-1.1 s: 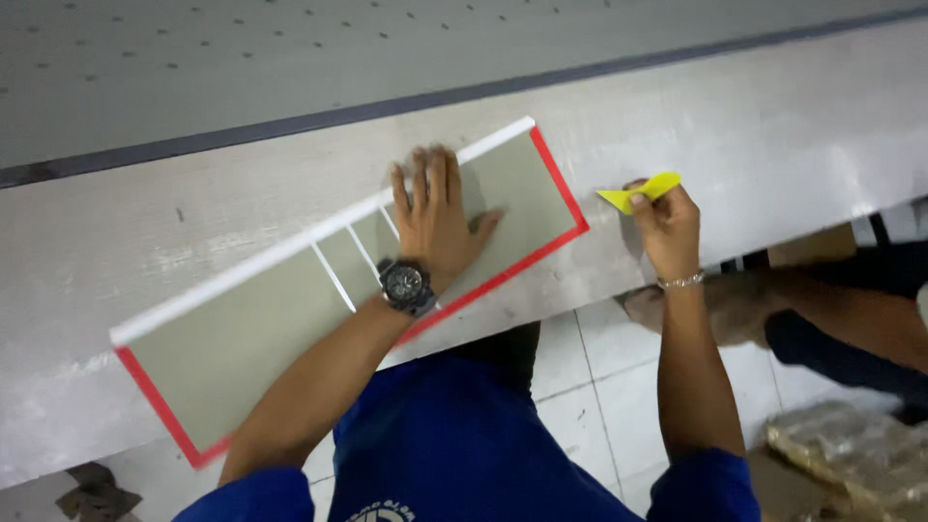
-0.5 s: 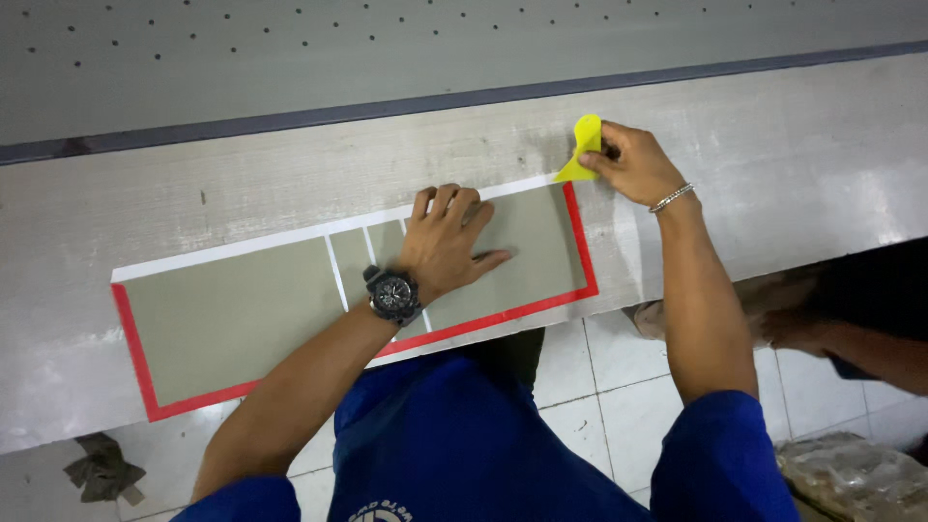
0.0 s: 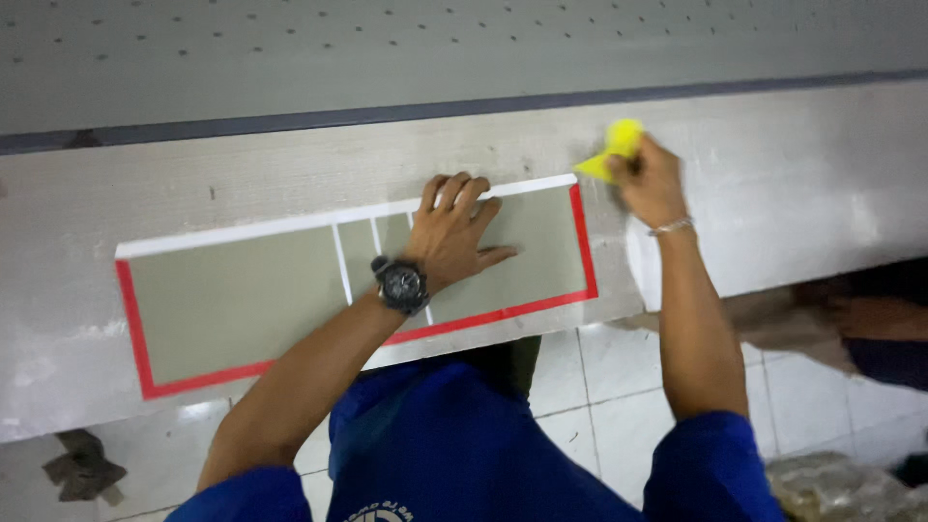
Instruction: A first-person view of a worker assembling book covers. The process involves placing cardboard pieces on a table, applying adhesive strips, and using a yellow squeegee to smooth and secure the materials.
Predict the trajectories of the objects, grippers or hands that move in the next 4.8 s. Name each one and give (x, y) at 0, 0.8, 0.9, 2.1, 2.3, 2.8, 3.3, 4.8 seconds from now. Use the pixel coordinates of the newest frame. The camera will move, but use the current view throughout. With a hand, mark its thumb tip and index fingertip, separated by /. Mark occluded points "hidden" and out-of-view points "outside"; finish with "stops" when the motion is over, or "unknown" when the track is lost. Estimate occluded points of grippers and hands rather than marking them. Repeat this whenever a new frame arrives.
yellow squeegee: (612, 152) (574, 228) (656, 182) (535, 210) (644, 171) (490, 188) (425, 228) (629, 154)
red book cover with cardboard lining: (362, 286) (356, 260) (357, 255) (468, 234) (467, 230) (459, 238) (451, 237) (475, 232)
left hand: (514, 250)/(497, 201) (508, 245)/(488, 189) (494, 259)/(483, 196) (504, 224)/(481, 175) (475, 235)/(470, 185) (427, 219)/(420, 173) (396, 228)/(370, 186) (273, 220)/(288, 190)
right hand: (604, 163)/(615, 163) (595, 229)/(584, 222) (633, 202)/(640, 190) (547, 216)/(526, 214) (630, 186)/(623, 177) (487, 184)/(487, 179) (431, 224)/(419, 227) (632, 157)/(634, 156)

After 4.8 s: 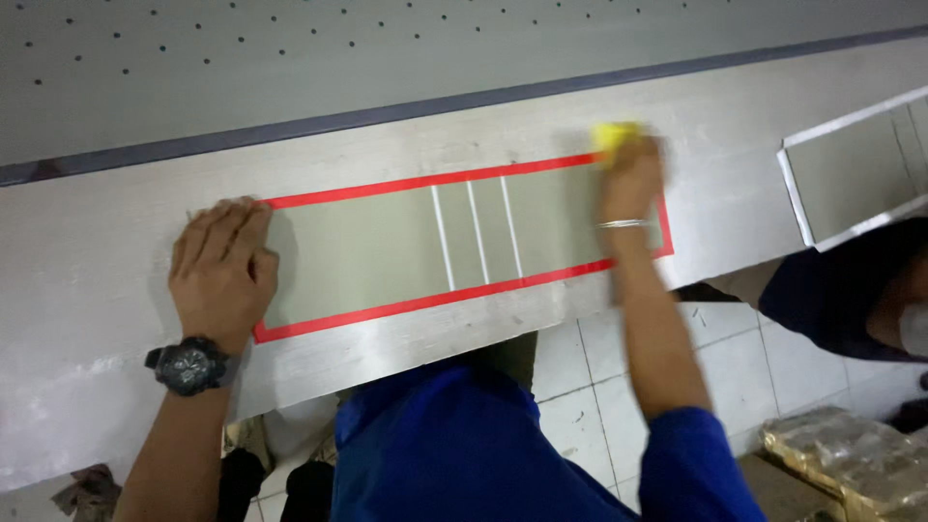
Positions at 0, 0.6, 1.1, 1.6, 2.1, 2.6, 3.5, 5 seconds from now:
yellow squeegee: (613, 141) (535, 283) (681, 199) (728, 259) (780, 328) (769, 292) (629, 131) (594, 105)
red book cover with cardboard lining: (464, 236) (474, 239) (467, 231) outside (803, 175) (831, 156) outside outside
cardboard book cover with white flaps: hidden hidden hidden outside (453, 22) (434, 45) (353, 152) (365, 277)
left hand: (254, 241)/(266, 208) (317, 218)/(268, 201) (281, 194)/(230, 190) (332, 2)/outside (464, 72)/(442, 32) (490, 108)/(454, 75) (381, 153)/(382, 104) (539, 217)/(549, 195)
right hand: (616, 144)/(619, 142) (536, 309)/(533, 287) (681, 197)/(687, 195) (845, 166)/(849, 158) (775, 326)/(809, 293) (768, 294)/(792, 265) (629, 132)/(622, 122) (581, 112)/(591, 104)

